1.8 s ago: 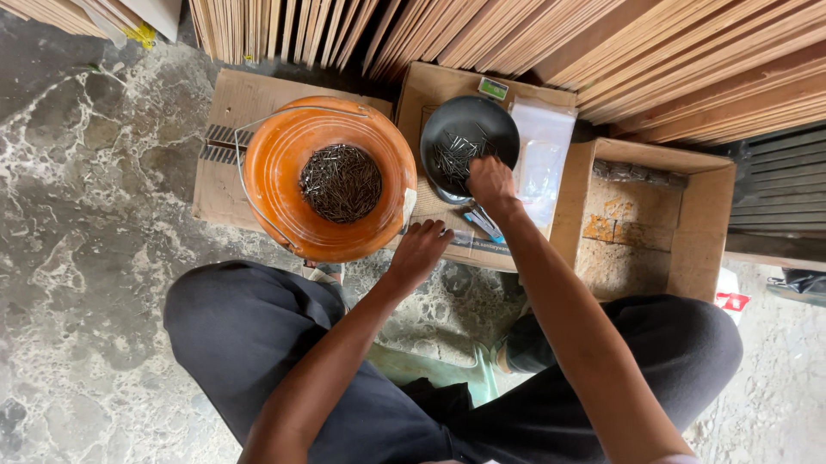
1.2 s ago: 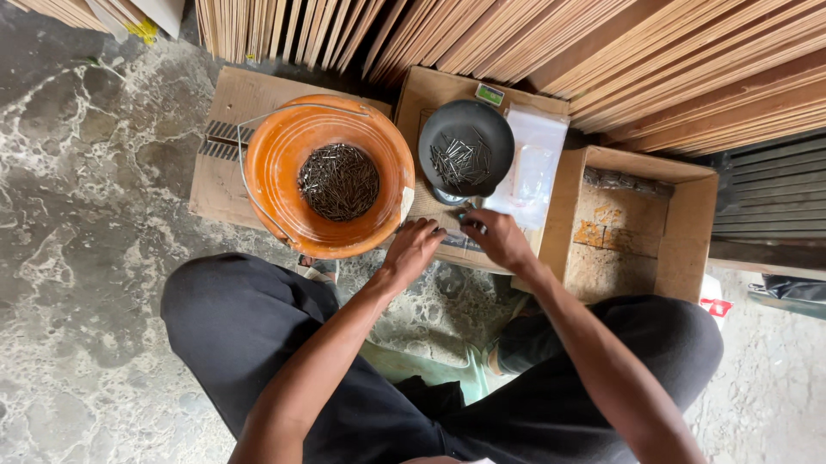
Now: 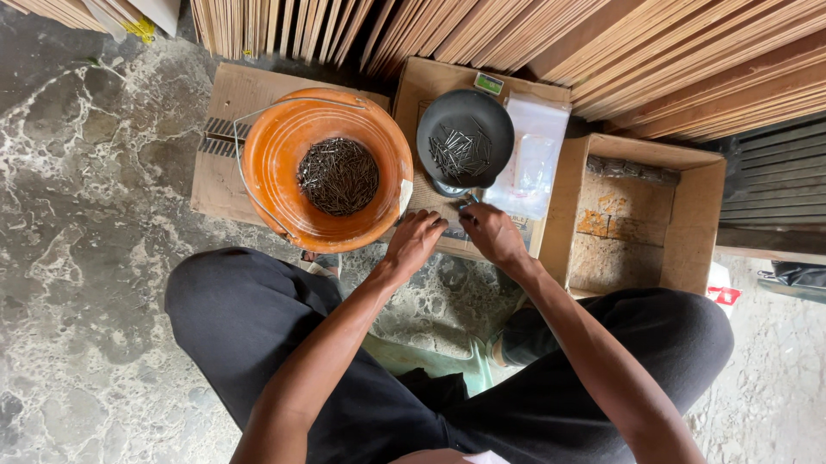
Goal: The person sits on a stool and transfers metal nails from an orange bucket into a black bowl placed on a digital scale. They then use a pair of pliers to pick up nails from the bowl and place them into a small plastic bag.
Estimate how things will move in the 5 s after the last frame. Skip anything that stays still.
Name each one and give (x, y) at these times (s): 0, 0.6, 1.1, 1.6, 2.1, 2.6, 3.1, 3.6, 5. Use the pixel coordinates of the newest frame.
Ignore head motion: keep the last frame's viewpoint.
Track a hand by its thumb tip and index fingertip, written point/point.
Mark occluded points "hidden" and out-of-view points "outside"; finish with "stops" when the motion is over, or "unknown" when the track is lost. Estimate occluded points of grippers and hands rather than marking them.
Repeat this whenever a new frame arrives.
pinch of metal nails: hidden (461, 166) (479, 162) (475, 167) (455, 226) (453, 225) (453, 225) hidden hidden
right hand: (462, 223)/(459, 220) (456, 175)/(460, 168) (476, 167)/(480, 169) (478, 174)/(479, 168) (459, 226)/(456, 221) (456, 231)/(455, 228) (456, 228)/(452, 222) (460, 228)/(455, 223) (463, 231)/(458, 229)

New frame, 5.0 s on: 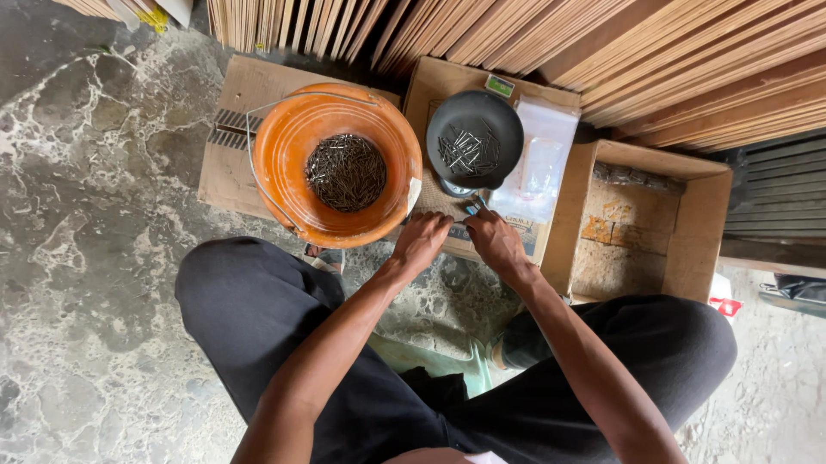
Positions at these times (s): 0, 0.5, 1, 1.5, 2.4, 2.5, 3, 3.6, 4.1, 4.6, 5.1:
pinch of metal nails: hidden hidden hidden (483, 150) (462, 211) (459, 218) (457, 223) hidden hidden hidden hidden
pinch of metal nails: hidden hidden hidden hidden hidden hidden hidden (473, 163) (473, 166) (460, 221) (458, 222)
right hand: (469, 230)/(464, 229) (464, 242)/(454, 231) (466, 243)/(456, 226) (473, 174)/(477, 162) (460, 216)/(457, 210) (458, 220)/(455, 213) (465, 227)/(461, 220) (470, 174)/(470, 170) (466, 175)/(478, 174) (458, 227)/(455, 219) (458, 225)/(456, 219)

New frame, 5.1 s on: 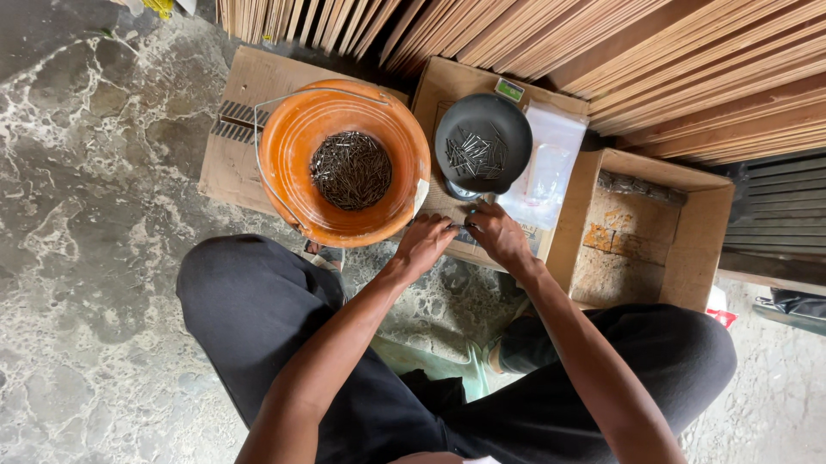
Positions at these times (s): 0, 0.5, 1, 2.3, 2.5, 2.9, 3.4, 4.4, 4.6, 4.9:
pinch of metal nails: hidden hidden (481, 190) (470, 220) hidden hidden hidden hidden hidden hidden
right hand: (464, 228)/(462, 223) (466, 232)/(466, 226) (474, 193)/(476, 191) (465, 231)/(480, 228) (470, 234)/(483, 230) (461, 234)/(471, 228) (462, 231)/(460, 224) (473, 179)/(486, 177) (465, 181)/(478, 181) (482, 174)/(487, 173)

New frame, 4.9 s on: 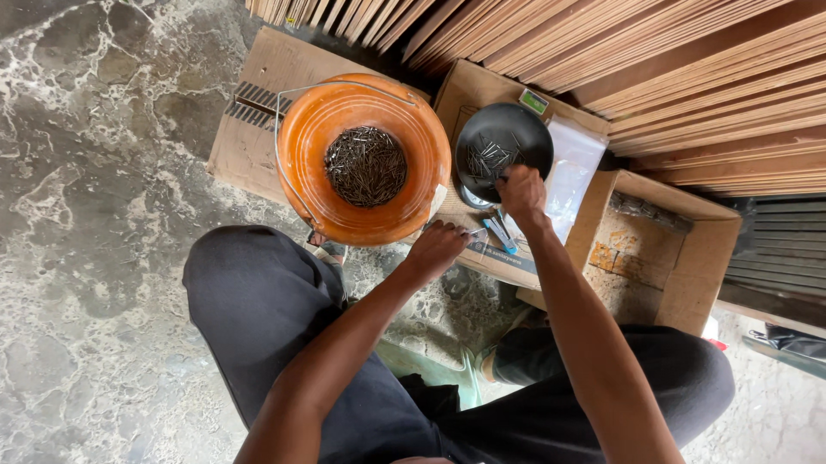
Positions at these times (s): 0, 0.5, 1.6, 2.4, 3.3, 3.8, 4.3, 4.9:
pinch of metal nails: (502, 178) (477, 236) hidden hidden hidden hidden hidden hidden
pinch of metal nails: hidden hidden hidden (488, 167) (493, 213) (477, 237) hidden hidden
right hand: (497, 184)/(502, 184) (480, 239)/(477, 231) (475, 241)/(473, 237) (477, 182)/(491, 179) (494, 216)/(494, 210) (479, 241)/(478, 237) (479, 243)/(478, 239) (480, 257)/(476, 252)

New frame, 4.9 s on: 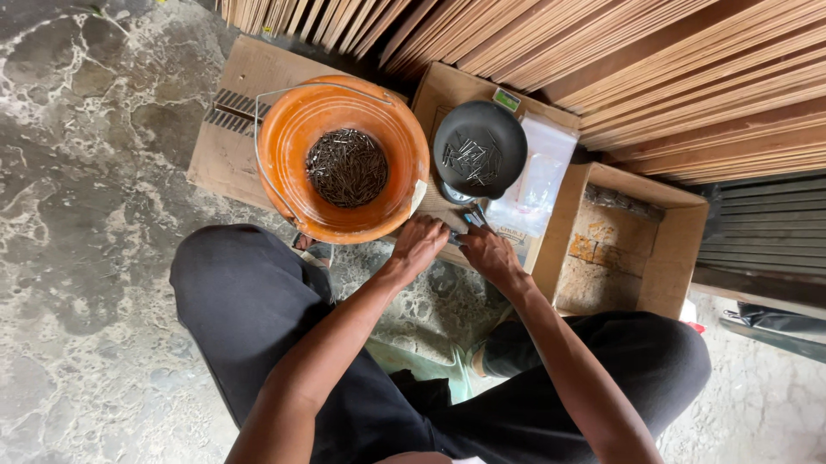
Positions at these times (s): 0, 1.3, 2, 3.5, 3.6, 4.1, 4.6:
pinch of metal nails: hidden (485, 165) (495, 169) (453, 228) (453, 229) hidden hidden
right hand: (461, 249)/(457, 245) (482, 180)/(483, 173) (491, 174)/(493, 169) (454, 235)/(453, 230) (455, 235)/(455, 231) (454, 237)/(451, 237) (460, 252)/(442, 236)

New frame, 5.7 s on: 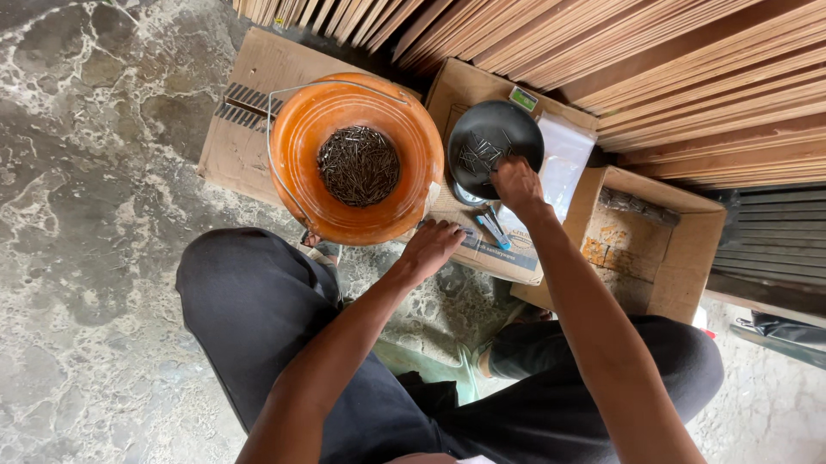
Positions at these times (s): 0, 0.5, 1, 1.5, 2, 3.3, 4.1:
pinch of metal nails: (496, 166) (513, 170) (472, 226) (468, 231) hidden hidden hidden
pinch of metal nails: hidden hidden hidden hidden hidden (503, 165) (467, 230)
right hand: (490, 176)/(498, 176) (511, 172)/(516, 172) (470, 227)/(468, 221) (470, 236)/(471, 232) (471, 243)/(460, 240) (503, 175)/(501, 169) (472, 238)/(468, 235)

